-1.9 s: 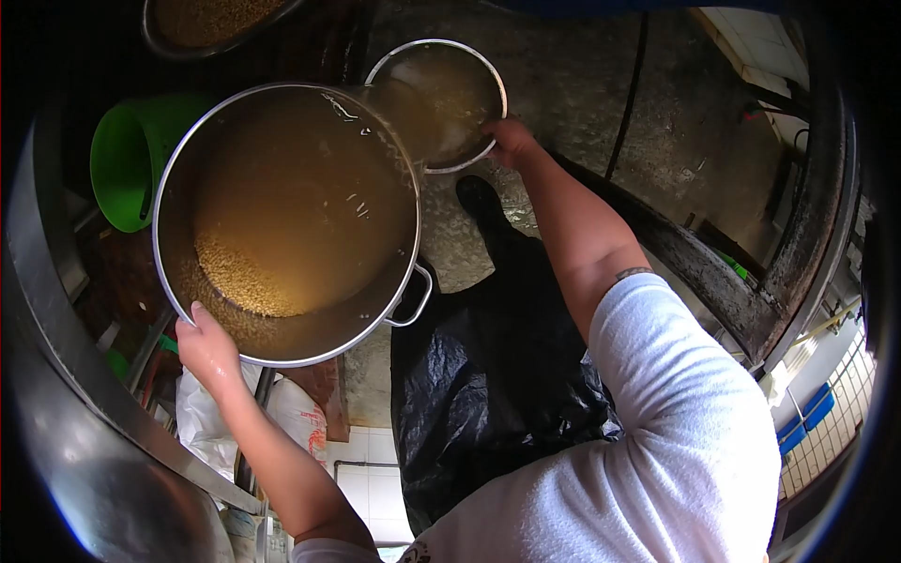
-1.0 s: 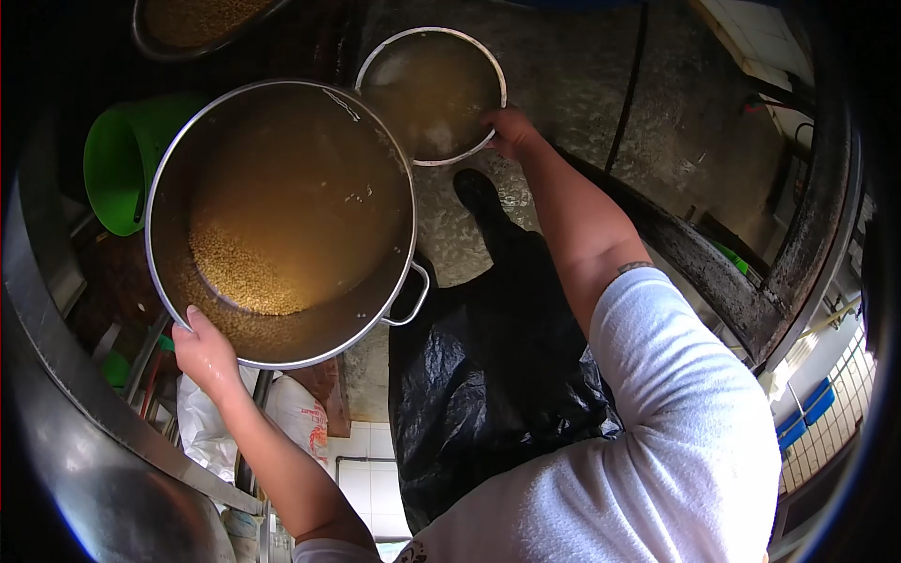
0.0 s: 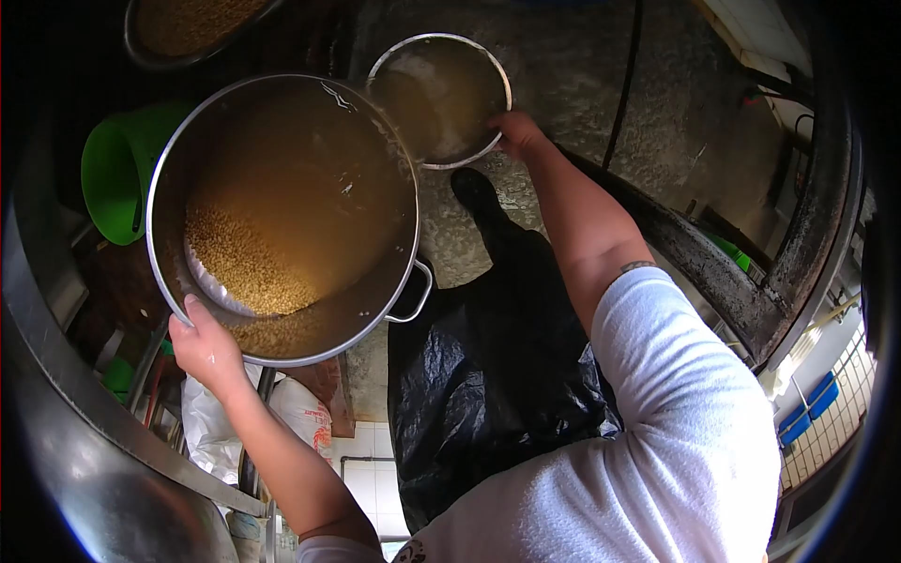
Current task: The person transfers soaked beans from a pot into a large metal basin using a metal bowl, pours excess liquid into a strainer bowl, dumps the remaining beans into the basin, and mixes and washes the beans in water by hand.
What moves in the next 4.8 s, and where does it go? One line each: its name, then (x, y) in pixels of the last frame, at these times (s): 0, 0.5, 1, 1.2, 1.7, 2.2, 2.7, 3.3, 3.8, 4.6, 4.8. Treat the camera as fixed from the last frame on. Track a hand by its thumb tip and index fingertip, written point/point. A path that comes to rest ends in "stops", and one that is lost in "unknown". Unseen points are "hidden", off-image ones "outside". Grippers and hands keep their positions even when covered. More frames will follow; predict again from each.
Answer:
steel pot with handles: (282, 220) (286, 215) (286, 213) (274, 214) (280, 212) (290, 203) (297, 198) (299, 194) (314, 189) (332, 177) (329, 176)
metal strainer bowl: (441, 101) (445, 96) (446, 96) (447, 98) (454, 100) (459, 106) (456, 106) (455, 106) (459, 106) (466, 115) (464, 115)
left hand: (189, 296)/(192, 305) (192, 290)/(196, 303) (196, 292)/(201, 304) (195, 295)/(204, 311) (207, 291)/(214, 306) (212, 281)/(219, 298) (218, 277)/(224, 295) (226, 275)/(232, 296) (248, 271)/(252, 293) (276, 260)/(273, 283) (272, 258)/(270, 281)
right hand: (486, 122)/(481, 109) (489, 119)/(484, 107) (493, 119)/(490, 111) (494, 118)/(491, 111) (501, 119)/(496, 112) (504, 126)/(500, 116) (502, 124)/(497, 113) (500, 122)/(494, 111) (503, 121)/(497, 113) (507, 128)/(502, 119) (506, 128)/(501, 121)

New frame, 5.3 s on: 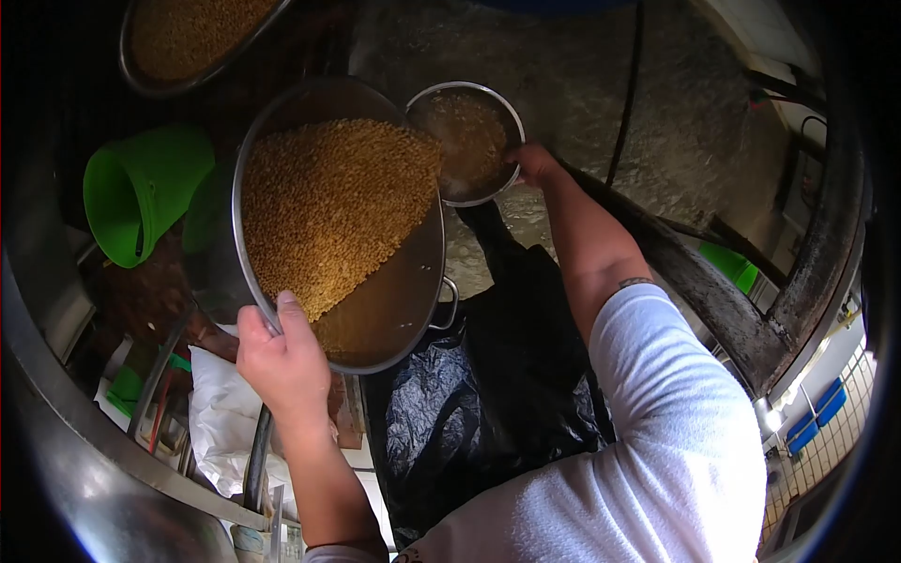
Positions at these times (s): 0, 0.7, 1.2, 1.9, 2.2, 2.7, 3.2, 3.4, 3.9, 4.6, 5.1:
steel pot with handles: (327, 227) (335, 218) (331, 226) (293, 267) (267, 278) (270, 339) stops
metal strainer bowl: (466, 144) (469, 151) (458, 152) (441, 166) (421, 177) (530, 269) hidden hidden hidden hidden hidden
left hand: (284, 296)/(280, 322) (368, 277)/(354, 314) (353, 289)/(338, 330) (223, 350)/(221, 350) (227, 357)/(222, 355) (323, 522)/(309, 511) outside outside outside outside outside
right hand: (505, 157)/(499, 154) (495, 166)/(489, 158) (487, 171)/(482, 162) (474, 183)/(469, 172) (472, 195)/(465, 181) (618, 319)/(596, 271) unknown

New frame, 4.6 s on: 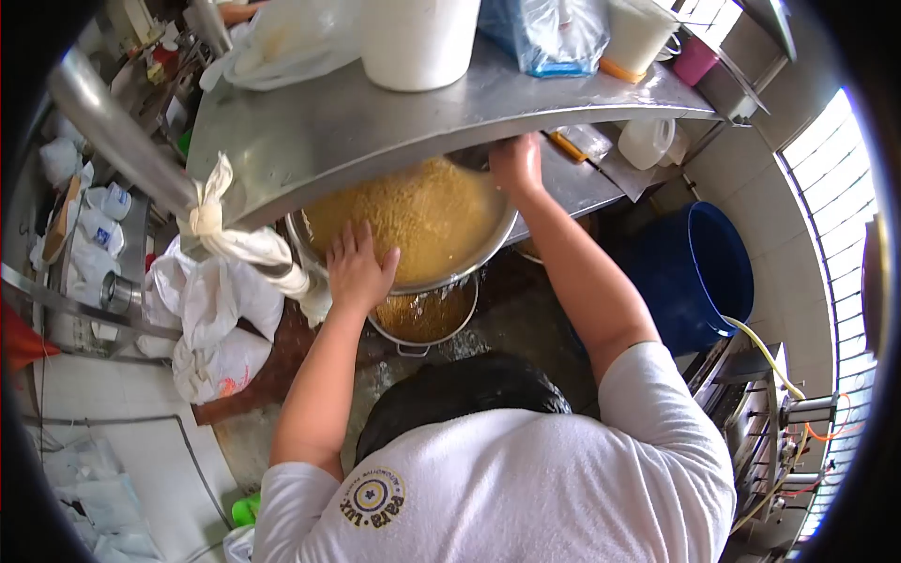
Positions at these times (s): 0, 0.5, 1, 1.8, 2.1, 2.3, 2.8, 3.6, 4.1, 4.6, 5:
metal strainer bowl: (472, 158) (511, 153) (553, 153) (623, 280) (619, 299) (612, 308) (607, 314) (612, 307) (617, 311) (637, 315) (631, 270)
left hand: (393, 251)/(362, 223) (396, 252)/(366, 223) (397, 253)/(368, 223) (412, 240)/(386, 199) (407, 225)/(393, 182) (397, 206)/(390, 182) (400, 192)/(389, 184) (437, 221)/(430, 214) (460, 266)/(459, 265) (451, 261)/(449, 262) (450, 239)/(446, 231)
right hand: (499, 139)/(502, 121) (524, 164)/(522, 159) (565, 175)/(561, 172) (625, 326)/(626, 316) (619, 345)/(620, 336) (614, 355)/(616, 345) (610, 361)/(613, 353) (614, 349)/(616, 340) (618, 349)/(618, 339) (636, 350)/(634, 340) (634, 308)/(631, 302)

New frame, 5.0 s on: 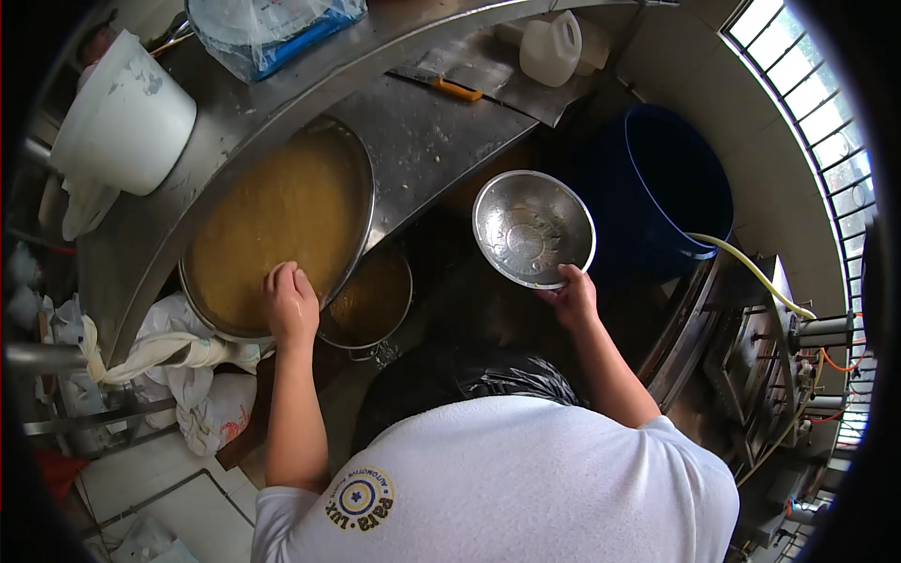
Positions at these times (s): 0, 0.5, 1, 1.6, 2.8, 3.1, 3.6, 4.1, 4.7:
metal strainer bowl: (534, 229) (510, 121) (486, 56) (497, 48) stops
left hand: (297, 273)/(292, 265) (291, 271)/(286, 268) (269, 274)/(274, 295) stops
right hand: (562, 267)/(561, 256) (546, 165)/(544, 165) (494, 75)/(495, 76) (413, 171)/(415, 155) (489, 182)/(483, 180) (512, 148)/(507, 146) (506, 100)/(495, 97) (501, 112)/(498, 112) (432, 113)/(421, 107)

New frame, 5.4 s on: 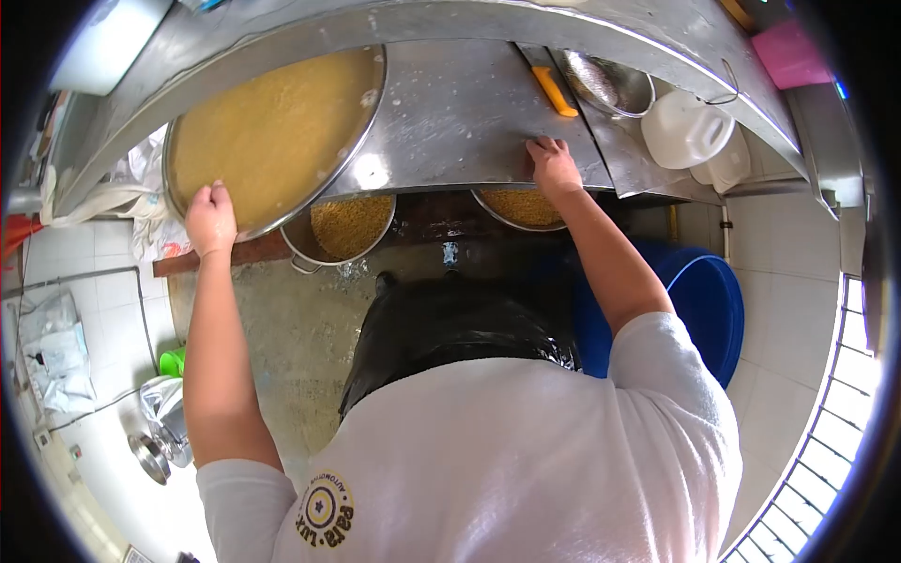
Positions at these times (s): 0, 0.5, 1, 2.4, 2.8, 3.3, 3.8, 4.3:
metal basin of drained beans: (521, 207) (521, 207) (521, 207) (521, 207) (521, 207) (521, 207) (521, 207) (547, 198)
left hand: (217, 182)/(215, 200) (217, 182)/(216, 203) (217, 182)/(216, 203) (223, 181)/(220, 205) (251, 181)/(238, 181) (350, 185)/(335, 138) (353, 186)/(342, 132) (341, 190)/(328, 137)
right hand: (538, 162)/(531, 144) (558, 170)/(549, 159) (508, 210)/(502, 205) (529, 276)/(533, 275) (512, 311)/(512, 310) (484, 304)/(486, 304) (492, 254)/(496, 252) (520, 219)/(517, 219)

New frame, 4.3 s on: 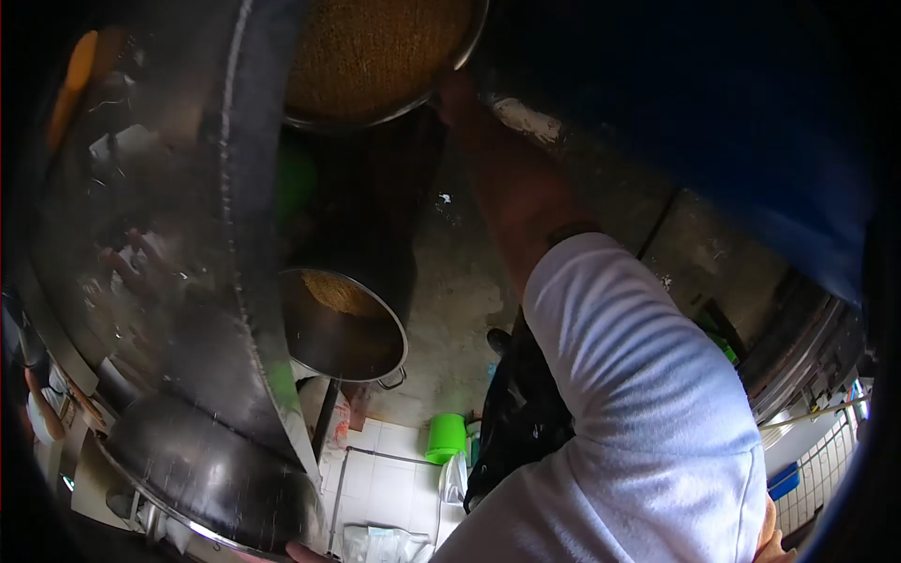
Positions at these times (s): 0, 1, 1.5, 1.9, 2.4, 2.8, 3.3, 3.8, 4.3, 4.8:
metal strainer bowl: hidden hidden hidden hidden outside outside (197, 542) (199, 503) (230, 495) (223, 529)
metal basin of drained beans: (380, 49) (405, 80) (413, 135) stops
left hand: (294, 541)/(236, 547) (296, 537)/(235, 541) (294, 555)/(234, 554) outside outside outside/(241, 559) (250, 530)/(244, 518) (233, 523)/(238, 500) outside/(220, 545) outside
right hand: (440, 68)/(438, 68) (483, 149)/(489, 156) unknown

